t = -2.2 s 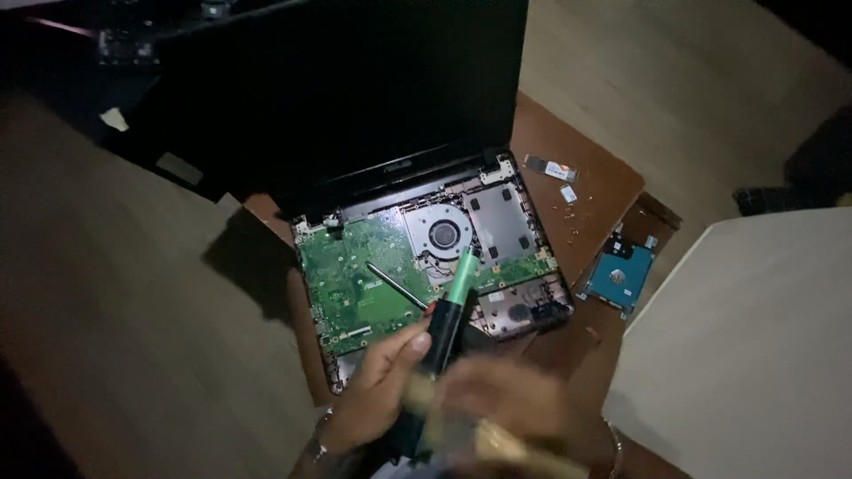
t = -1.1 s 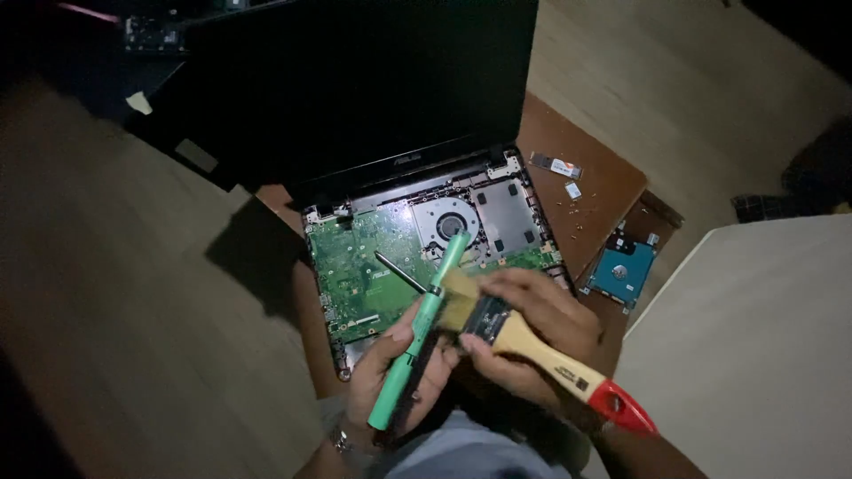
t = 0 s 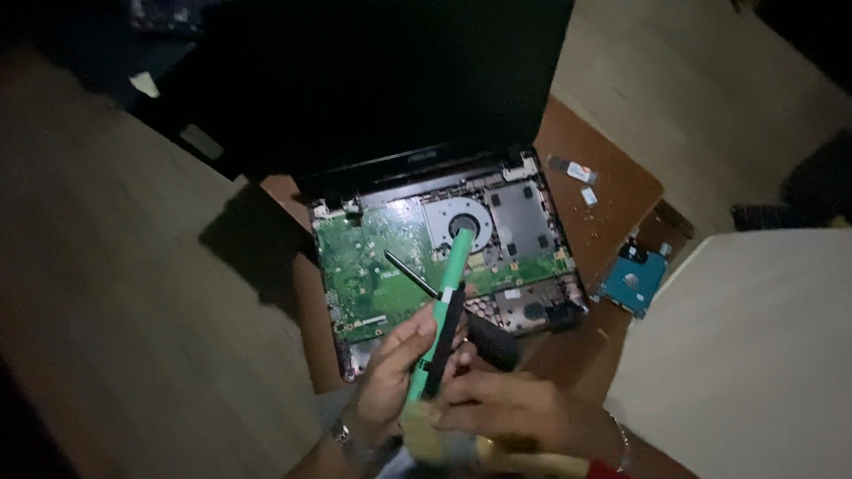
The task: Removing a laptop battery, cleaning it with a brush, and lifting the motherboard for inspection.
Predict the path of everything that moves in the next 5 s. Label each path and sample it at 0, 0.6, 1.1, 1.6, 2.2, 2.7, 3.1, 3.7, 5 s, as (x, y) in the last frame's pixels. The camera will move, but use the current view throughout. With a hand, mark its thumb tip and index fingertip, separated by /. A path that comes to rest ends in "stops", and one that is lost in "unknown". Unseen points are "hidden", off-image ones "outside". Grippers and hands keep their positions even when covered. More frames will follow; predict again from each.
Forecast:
green and black laptop battery: (443, 319) (441, 337) (364, 325) (422, 333) (425, 333) (408, 343) (411, 357) (604, 235) (548, 332)
wooden paintbrush with red tip: (519, 456) (522, 433) (651, 375) (605, 360) (577, 350) (557, 351) (562, 343) stops
left hand: (435, 323)/(468, 294) (433, 330)/(462, 304) (360, 324)/(392, 279) (422, 327)/(443, 293) (423, 323)/(448, 293) (405, 340)/(416, 294) (422, 364)/(415, 315) (489, 322)/(478, 278) (553, 362)/(545, 330)
right hand: (469, 421)/(446, 406) (475, 420)/(462, 372) (575, 368)/(605, 320) (550, 361)/(574, 347) (555, 356)/(580, 364) (551, 357)/(564, 357) (470, 429)/(480, 425) (629, 277)/(633, 253) (577, 318)/(592, 280)

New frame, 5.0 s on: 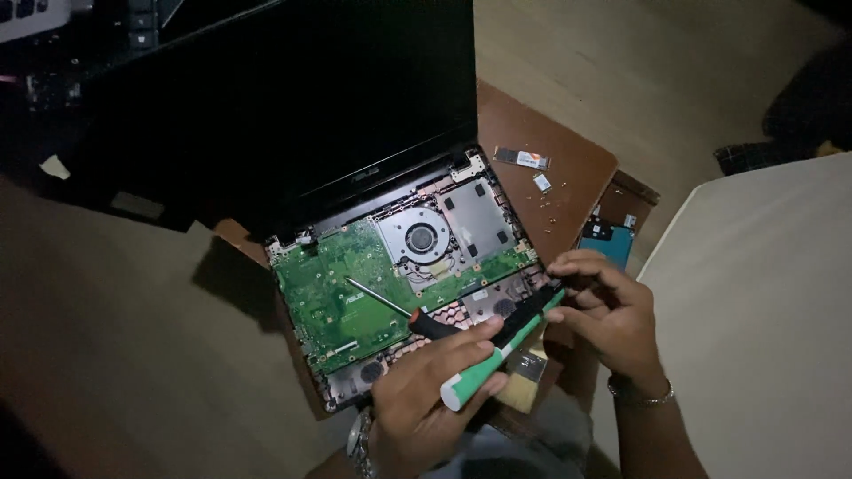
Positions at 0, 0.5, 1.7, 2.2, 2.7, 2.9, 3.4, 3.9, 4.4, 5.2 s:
green and black laptop battery: (510, 339) (439, 338) (417, 337) (357, 358) (355, 369) (355, 375) (383, 403) (376, 413) (365, 403) (398, 396)
wooden paintbrush with red tip: (531, 359) (531, 359) (531, 359) (531, 359) (537, 342) (561, 354) (533, 408) (514, 417) (522, 410) (519, 418)
left hand: (504, 378)/(492, 347) (402, 342)/(417, 303) (412, 337)/(411, 324) (427, 355)/(410, 345) (423, 351)/(397, 350) (427, 356)/(401, 351) (450, 364)/(425, 359) (447, 367)/(422, 364) (441, 358)/(415, 358) (452, 365)/(447, 348)
right hand: (545, 314)/(556, 273) (509, 360)/(520, 334) (489, 400)/(501, 360) (516, 366)/(542, 346) (514, 383)/(545, 348) (529, 401)/(562, 395) (482, 384)/(484, 367) (468, 383)/(474, 360) (472, 373)/(473, 355) (479, 392)/(490, 373)

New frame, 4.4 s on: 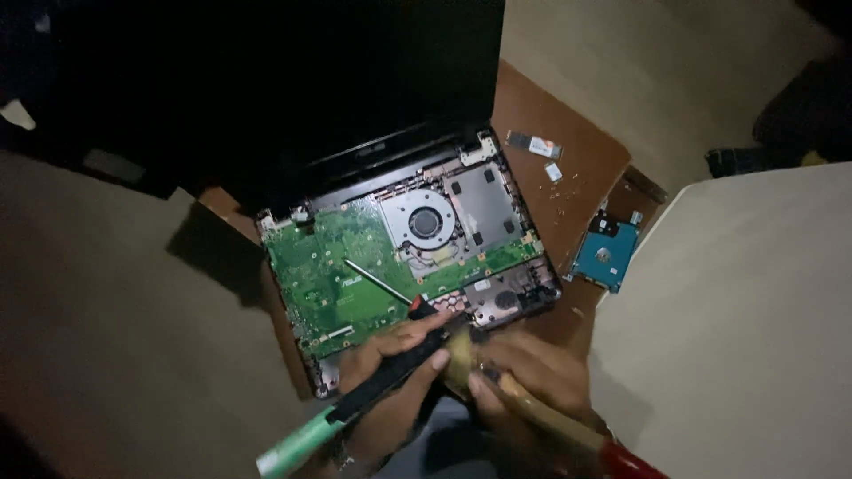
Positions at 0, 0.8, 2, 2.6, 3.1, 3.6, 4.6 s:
green and black laptop battery: (366, 395) (400, 388) (442, 390) (391, 383) (370, 348) (367, 338) (476, 367)
wooden paintbrush with red tip: (546, 416) (541, 425) (517, 465) (513, 415) (592, 401) (605, 438) (580, 417)
left hand: (446, 351)/(420, 350) (457, 359)/(451, 340) (457, 360)/(474, 324) (426, 342)/(423, 326) (418, 344)/(408, 344) (412, 342)/(420, 322) (474, 419)/(470, 334)
right hand: (477, 367)/(479, 349) (484, 387)/(497, 369) (476, 424)/(477, 401) (465, 404)/(460, 379) (522, 357)/(539, 334) (498, 405)/(484, 394) (515, 380)/(510, 356)

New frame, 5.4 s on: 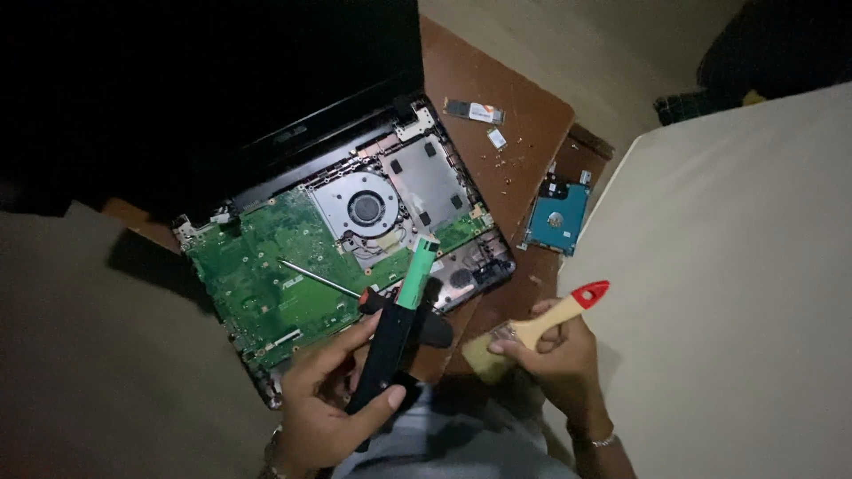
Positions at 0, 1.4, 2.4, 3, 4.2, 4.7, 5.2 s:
green and black laptop battery: (393, 333) (496, 325) (515, 89) (527, 98) stops
wooden paintbrush with red tip: (537, 329) (512, 314) stops
black-handled screwdriver: (369, 301) (369, 301) (369, 301) (369, 301) (391, 323) (448, 366) (441, 353)
left hand: (401, 381)/(376, 311) (403, 371)/(438, 331) (320, 345)/(325, 300) (225, 313)/(202, 303) (325, 336)/(257, 242) (324, 357)/(261, 239) (324, 358)/(261, 238)
right hand: (494, 346)/(532, 316) (536, 314)/(533, 293) (535, 121)/(541, 86) (455, 335)/(463, 305) (429, 339)/(427, 315) (488, 384)/(471, 349) (459, 363)/(459, 333)

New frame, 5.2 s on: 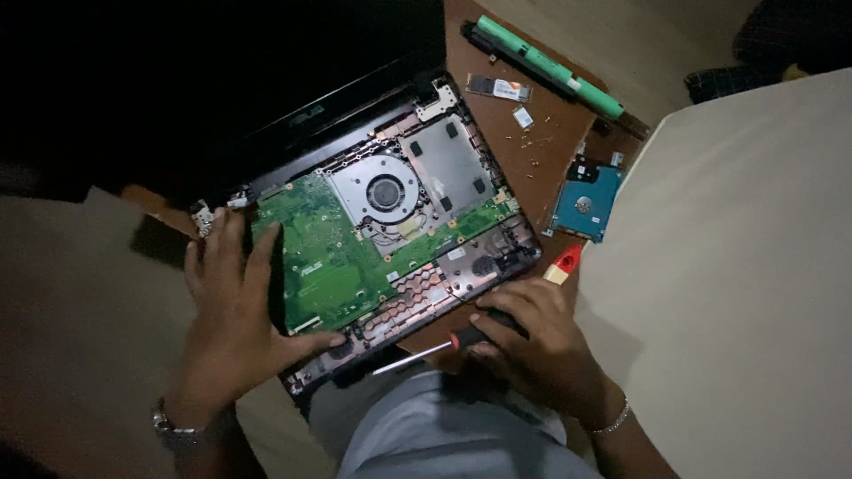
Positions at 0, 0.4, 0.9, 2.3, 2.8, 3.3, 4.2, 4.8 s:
black-handled screwdriver: (459, 339) (479, 351) (508, 311) (499, 316) stops
green motherboard: (309, 254) (309, 254) (309, 254) (313, 251) (312, 253) (305, 253) (301, 255) (290, 264)
left hand: (340, 344)/(273, 222) (338, 345)/(274, 222) (334, 344)/(277, 221) (337, 356)/(283, 229) (340, 351)/(284, 228) (341, 345)/(275, 223) (339, 341)/(277, 238) (340, 334)/(274, 261)
right hand: (477, 349)/(477, 319) (499, 358)/(484, 331) (529, 312)/(517, 292) (520, 209)/(501, 191) (523, 216)/(501, 184) (562, 236)/(497, 176) (492, 229)/(479, 185) (493, 214)/(484, 184)

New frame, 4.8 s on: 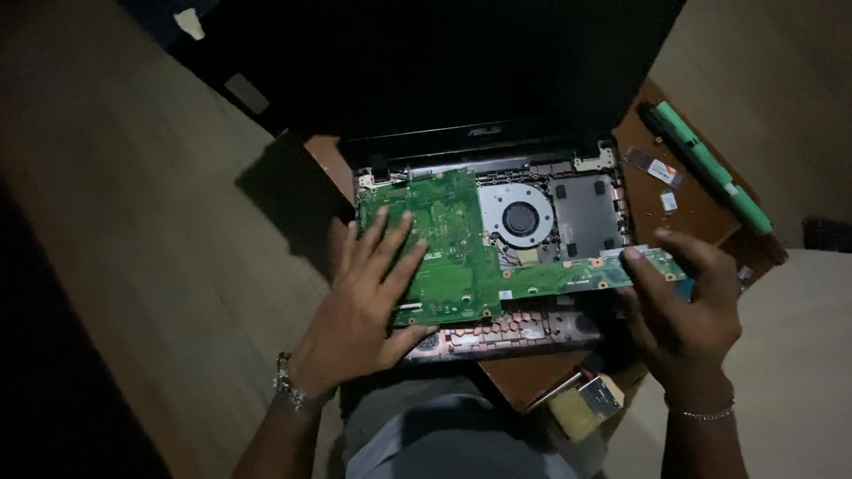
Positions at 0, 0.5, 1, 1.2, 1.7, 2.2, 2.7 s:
green motherboard: (433, 249) (433, 244) (430, 240) (433, 259) (423, 277) (389, 294) (375, 286)
black laptop screen lid: (473, 60) (473, 60) (464, 71) (459, 76) (495, 103) (488, 77) (457, 78)
left hand: (437, 327)/(424, 240) (435, 311)/(433, 252) (429, 310)/(416, 256) (432, 313)/(417, 257) (408, 330)/(400, 270) (387, 328)/(368, 294) (390, 332)/(369, 283)
right hand: (626, 277)/(633, 247) (688, 280)/(689, 220) unknown

